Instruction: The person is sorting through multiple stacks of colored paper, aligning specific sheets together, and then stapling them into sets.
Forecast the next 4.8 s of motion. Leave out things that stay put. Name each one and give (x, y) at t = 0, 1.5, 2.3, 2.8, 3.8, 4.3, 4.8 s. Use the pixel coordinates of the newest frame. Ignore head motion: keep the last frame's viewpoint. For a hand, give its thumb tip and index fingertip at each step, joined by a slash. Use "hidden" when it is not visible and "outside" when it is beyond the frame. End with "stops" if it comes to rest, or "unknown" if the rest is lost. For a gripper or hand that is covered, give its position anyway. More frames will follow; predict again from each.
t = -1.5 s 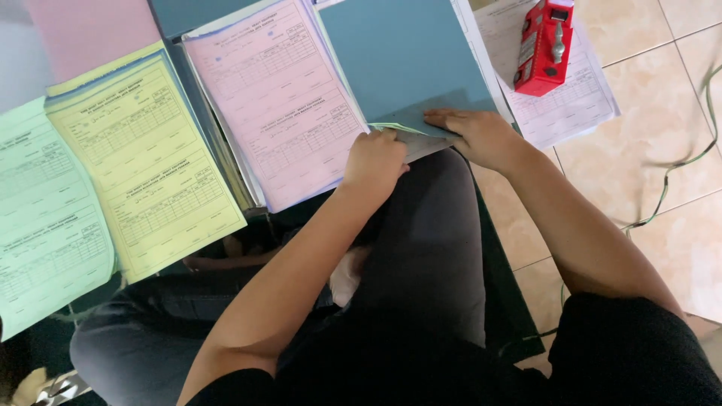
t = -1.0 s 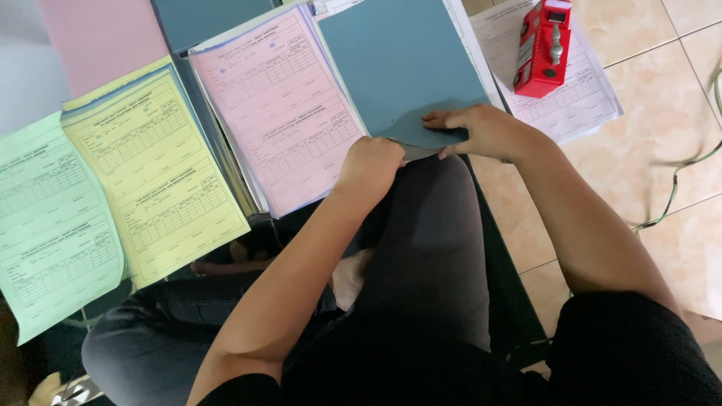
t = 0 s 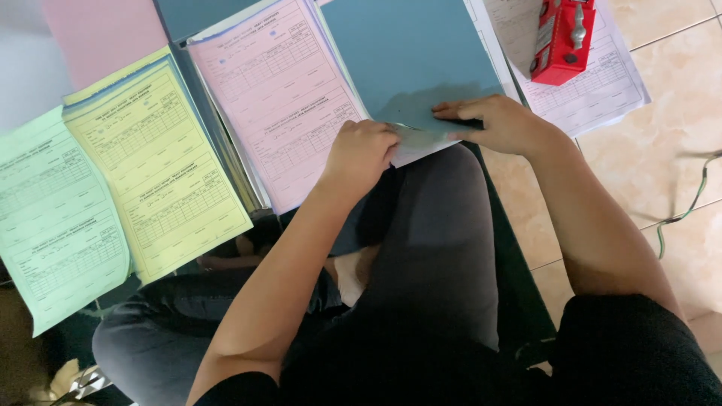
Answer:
bundle of collated forms with blue cover sheet: (413, 56) (422, 51) (411, 59) (411, 61) (414, 64) (343, 30) (274, 104)
left hand: (397, 147)/(391, 148) (398, 138)/(390, 111) (429, 170)/(420, 151) (419, 165)/(413, 163) (417, 139)/(418, 135) (307, 194)/(286, 184) (302, 196)/(290, 201)
right hand: (448, 134)/(444, 120) (461, 118)/(460, 113) (451, 138)/(443, 131) (454, 136)/(445, 128) (447, 146)/(440, 127) (410, 82)/(382, 56) (345, 162)/(318, 157)

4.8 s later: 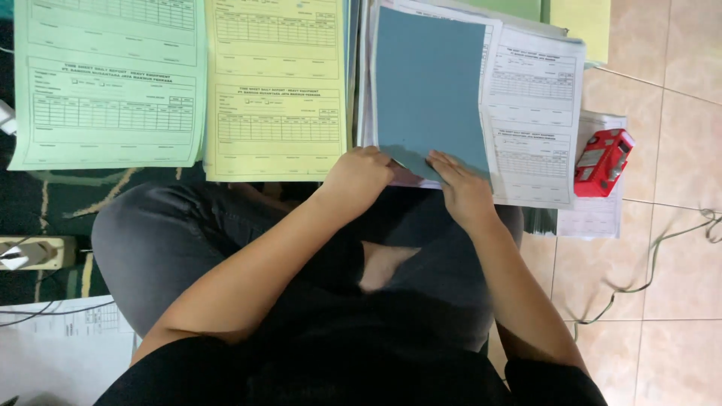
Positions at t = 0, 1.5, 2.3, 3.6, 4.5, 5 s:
bundle of collated forms with blue cover sheet: (432, 92) (434, 93) (298, 29) outside (199, 54) (707, 164)
left hand: (391, 180)/(380, 178) (399, 172)/(400, 168) (265, 188)/(254, 151) (131, 166)/(118, 134) (133, 114)/(120, 82) (506, 217)/(504, 214)
right hand: (446, 176)/(428, 157) (434, 181)/(441, 163) (334, 118)/(318, 103) (191, 25)/(175, 9) (218, 95)/(221, 95) (703, 170)/(721, 144)

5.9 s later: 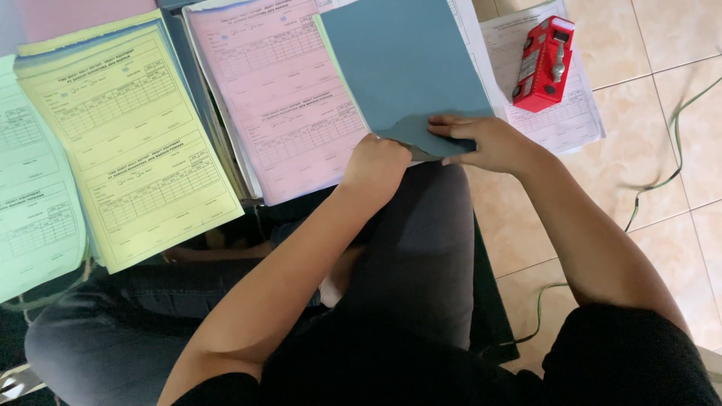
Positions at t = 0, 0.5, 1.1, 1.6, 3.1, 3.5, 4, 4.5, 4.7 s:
left hand: (388, 158)/(388, 173) (411, 165)/(395, 166) (403, 179)/(395, 166) (409, 176)/(403, 160) (400, 171)/(396, 169) stops

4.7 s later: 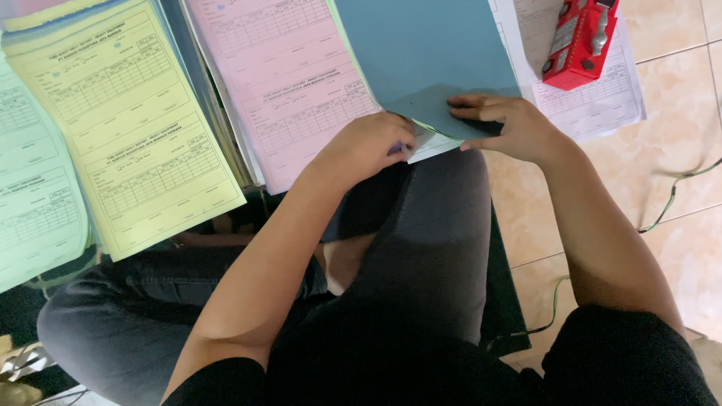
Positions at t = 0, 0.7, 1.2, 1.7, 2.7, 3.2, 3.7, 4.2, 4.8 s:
bundle of collated forms with blue cover sheet: (426, 50) (421, 39) (369, 8) (242, 72) (87, 150) outside outside (105, 139) (448, 52)
left hand: (406, 157)/(409, 151) (422, 112)/(422, 111) (301, 183)/(282, 172) (260, 176)/(261, 174) (146, 229)/(143, 230) (27, 270)/(11, 266) (0, 313)/(0, 310) (120, 286)/(108, 268) (437, 172)/(425, 173)
right hand: (462, 148)/(453, 112) (459, 139)/(464, 110) (428, 55)/(403, 25) (348, 151)/(335, 126) (172, 216)/(158, 198) (39, 109)/(30, 88) (40, 282)/(47, 261) (184, 99)/(208, 67) (498, 125)/(470, 110)

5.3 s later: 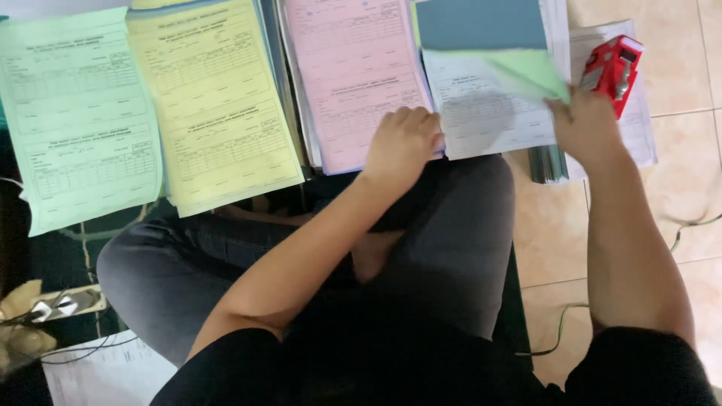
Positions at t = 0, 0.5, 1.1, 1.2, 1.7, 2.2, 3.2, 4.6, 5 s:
bundle of collated forms with blue cover sheet: (487, 34) (343, 53) (349, 62) (348, 66) (355, 81) (350, 85) (277, 71) (34, 136) (27, 132)
left hand: (432, 138)/(427, 130) (342, 155)/(338, 154) (360, 162)/(353, 161) (354, 159)/(351, 163) (339, 158)/(340, 168) (349, 171)/(346, 176) (212, 224)/(194, 197) (70, 232)/(65, 222) (36, 235)/(20, 219)
right hand: (557, 107)/(560, 91) (388, 125)/(366, 111) (392, 135)/(400, 138) (394, 137)/(399, 140) (386, 154)/(383, 151) (380, 170)/(372, 143) (314, 106)/(301, 88) (97, 200)/(96, 190) (87, 196)/(105, 186)

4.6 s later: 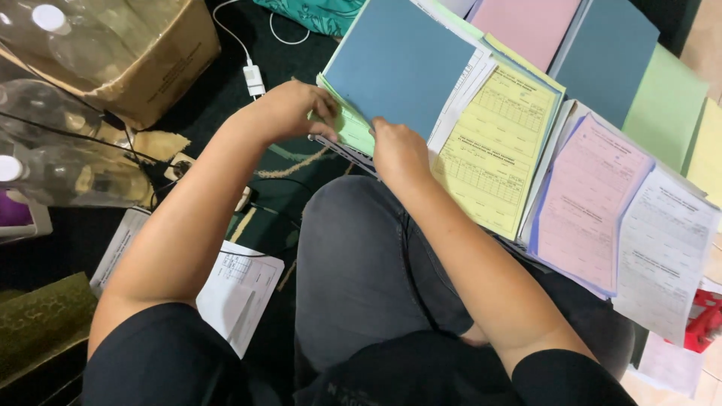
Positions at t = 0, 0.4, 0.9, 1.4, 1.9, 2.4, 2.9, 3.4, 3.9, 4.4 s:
bundle of collated forms with blue cover sheet: (404, 68) (411, 65) (412, 68) (407, 70) (408, 74) (442, 97) (585, 196) (713, 284) (679, 226) (610, 198)
left hand: (335, 141)/(331, 129) (323, 125)/(324, 105) (323, 130)/(317, 111) (324, 127)/(321, 109) (324, 122)/(310, 90) (415, 137)/(413, 106) (627, 325)/(628, 308) (688, 317)/(681, 314) (560, 281)/(559, 266) (551, 275)/(540, 256)
right hand: (380, 137)/(377, 128) (381, 130)/(382, 129) (378, 132)/(382, 127) (376, 131)/(383, 126) (380, 139)/(382, 131) (466, 126)/(471, 124) unknown

